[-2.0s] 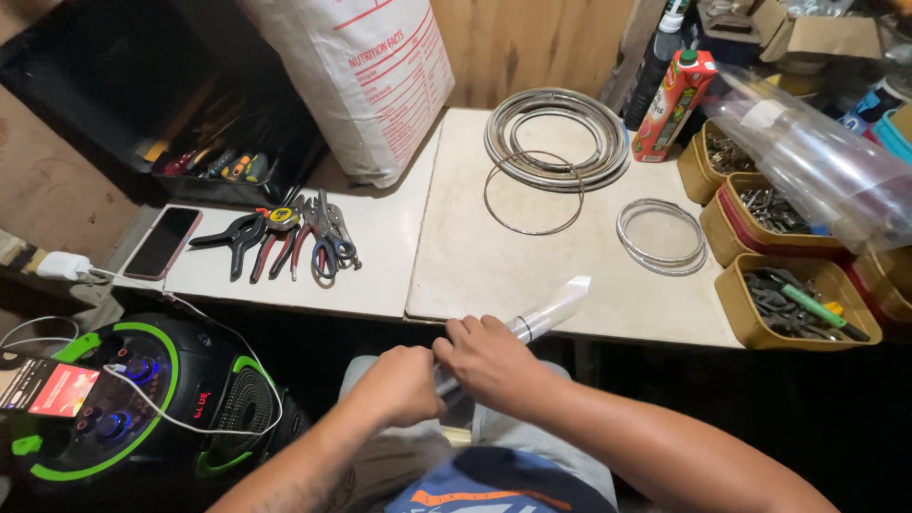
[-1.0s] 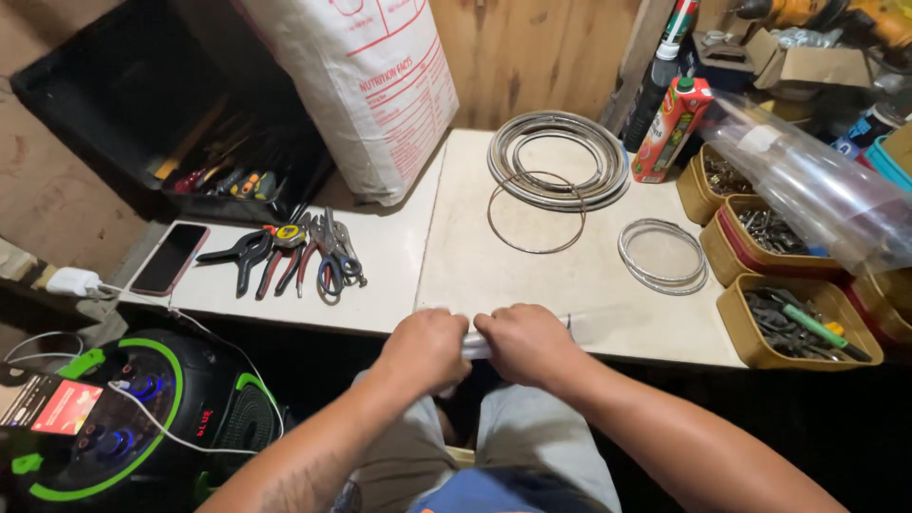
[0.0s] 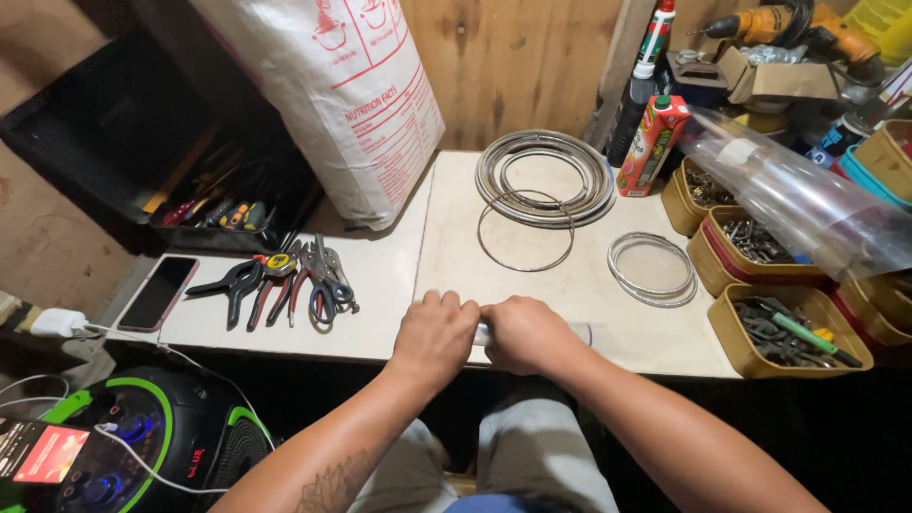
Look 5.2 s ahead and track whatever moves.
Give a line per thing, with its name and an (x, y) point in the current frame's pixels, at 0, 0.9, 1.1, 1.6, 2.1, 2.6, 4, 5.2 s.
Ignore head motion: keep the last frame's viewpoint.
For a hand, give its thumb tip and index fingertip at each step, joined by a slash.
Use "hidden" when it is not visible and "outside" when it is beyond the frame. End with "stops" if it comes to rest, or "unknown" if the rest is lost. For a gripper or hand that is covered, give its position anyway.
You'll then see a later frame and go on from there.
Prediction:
rolled clear plastic sheet with black lines: (482, 335) (548, 318) (549, 317) (546, 319) (543, 320) (546, 338) (536, 343) (555, 365)
left hand: (464, 321)/(462, 319) (526, 427)/(543, 405) (523, 415)/(531, 404) (512, 411)/(506, 392) (516, 398)/(503, 397) (529, 454)/(533, 435) (517, 399)/(494, 396) (536, 447)/(522, 429)
right hand: (490, 348)/(489, 331) (576, 239)/(569, 251) (557, 260)/(565, 273) (554, 261)/(565, 281) (542, 267)/(551, 279) (565, 286)/(568, 296) (549, 273)/(552, 294) (593, 269)/(587, 298)

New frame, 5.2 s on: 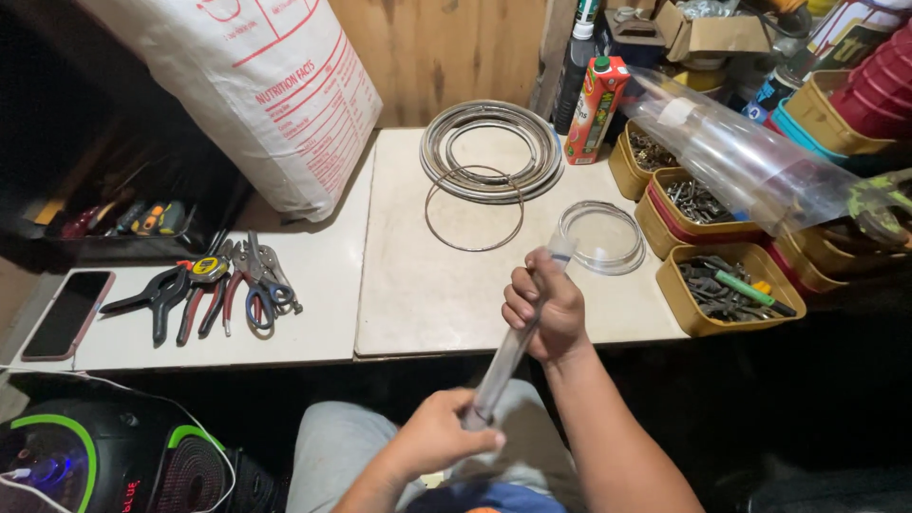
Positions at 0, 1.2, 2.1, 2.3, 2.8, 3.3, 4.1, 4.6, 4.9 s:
rolled clear plastic sheet with black lines: (510, 352) (497, 328) (488, 326) (498, 335) (506, 334) (511, 343) (491, 337) (509, 351) (504, 356)
left hand: (498, 435)/(483, 418) (479, 420)/(494, 405) (461, 403)/(443, 374) (487, 436)/(476, 404) (455, 434)/(491, 409) (477, 451)/(505, 426) (477, 404)/(457, 382) (526, 439)/(490, 391) (515, 433)/(506, 419)
right hand: (540, 250)/(536, 281) (526, 218)/(522, 213) (520, 225)/(525, 233) (530, 219)/(534, 226) (555, 210)/(547, 206) (561, 221)/(549, 214) (522, 240)/(535, 224) (536, 221)/(532, 227) (511, 235)/(511, 242)

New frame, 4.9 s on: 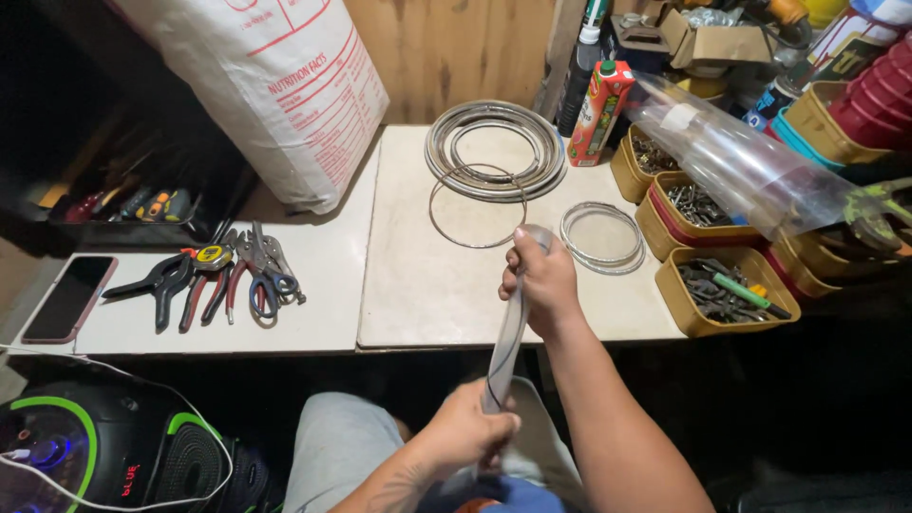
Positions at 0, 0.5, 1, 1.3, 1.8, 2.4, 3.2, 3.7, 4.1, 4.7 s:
rolled clear plastic sheet with black lines: (507, 348) (503, 346) (507, 341) (487, 333) (507, 342) (525, 351) (494, 322) (495, 346) (476, 363) (440, 345)
left hand: (517, 424)/(508, 410) (511, 419)/(486, 401) (489, 424)/(482, 421) (447, 387)/(434, 372) (480, 434)/(479, 420) (521, 453)/(492, 449) (450, 377)/(433, 366) (521, 371)/(493, 385) (492, 370)/(479, 387) (442, 364)/(423, 356)
right hand: (517, 228)/(517, 236) (522, 232)/(524, 240) (525, 219)/(531, 235) (539, 222)/(542, 232) (582, 200)/(565, 219) (590, 192)/(568, 211) (574, 212)/(570, 231) (512, 232)/(502, 252) (477, 263)/(485, 293) (487, 254)/(482, 275)

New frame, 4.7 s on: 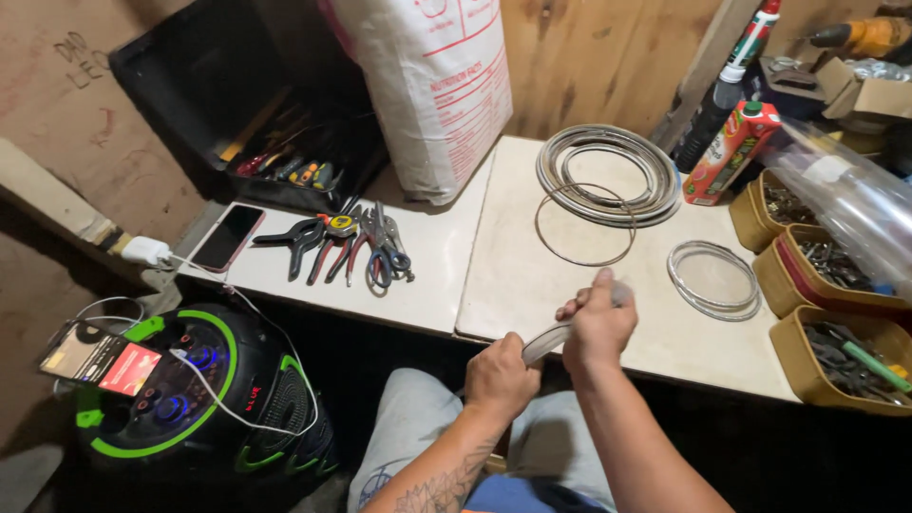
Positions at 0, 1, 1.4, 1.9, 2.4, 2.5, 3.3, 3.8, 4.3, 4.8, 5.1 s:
rolled clear plastic sheet with black lines: (539, 348) (464, 344) (478, 350) (490, 344) (528, 332) (543, 327) (645, 353) (591, 352) (575, 352) (545, 362) (555, 349)
left hand: (533, 367)/(516, 355) (483, 364)/(466, 376) (480, 369)/(463, 376) (483, 367)/(470, 365) (533, 348)/(504, 338) (541, 344)/(526, 323) (634, 399)/(626, 397) (573, 387)/(557, 371) (577, 395)/(552, 394) (539, 398)/(525, 385) (550, 385)/(538, 380)
right hand: (606, 270)/(597, 288) (490, 287)/(469, 284) (500, 292)/(500, 268) (523, 289)/(529, 303) (581, 304)/(579, 316) (596, 298)/(595, 313) (687, 279)/(691, 287) (648, 285)/(647, 278) (603, 279)/(599, 272) (586, 298)/(586, 292) (585, 281)/(585, 275)

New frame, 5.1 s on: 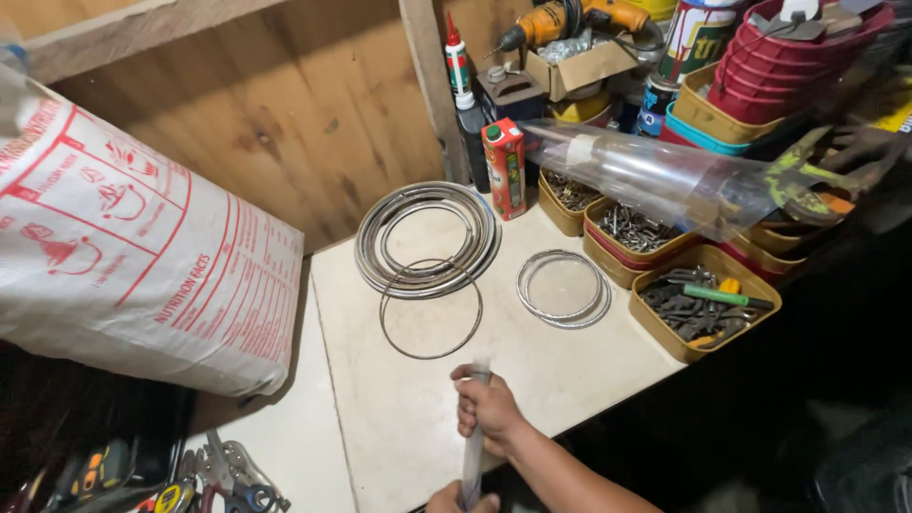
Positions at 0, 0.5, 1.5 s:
rolled clear plastic sheet with black lines: (472, 467) (432, 477) (436, 502)
left hand: (493, 499)/(481, 495) (447, 469)/(448, 491) (452, 487)/(449, 487)
right hand: (454, 387)/(452, 379) (394, 413)/(396, 413) (396, 438)/(423, 466)

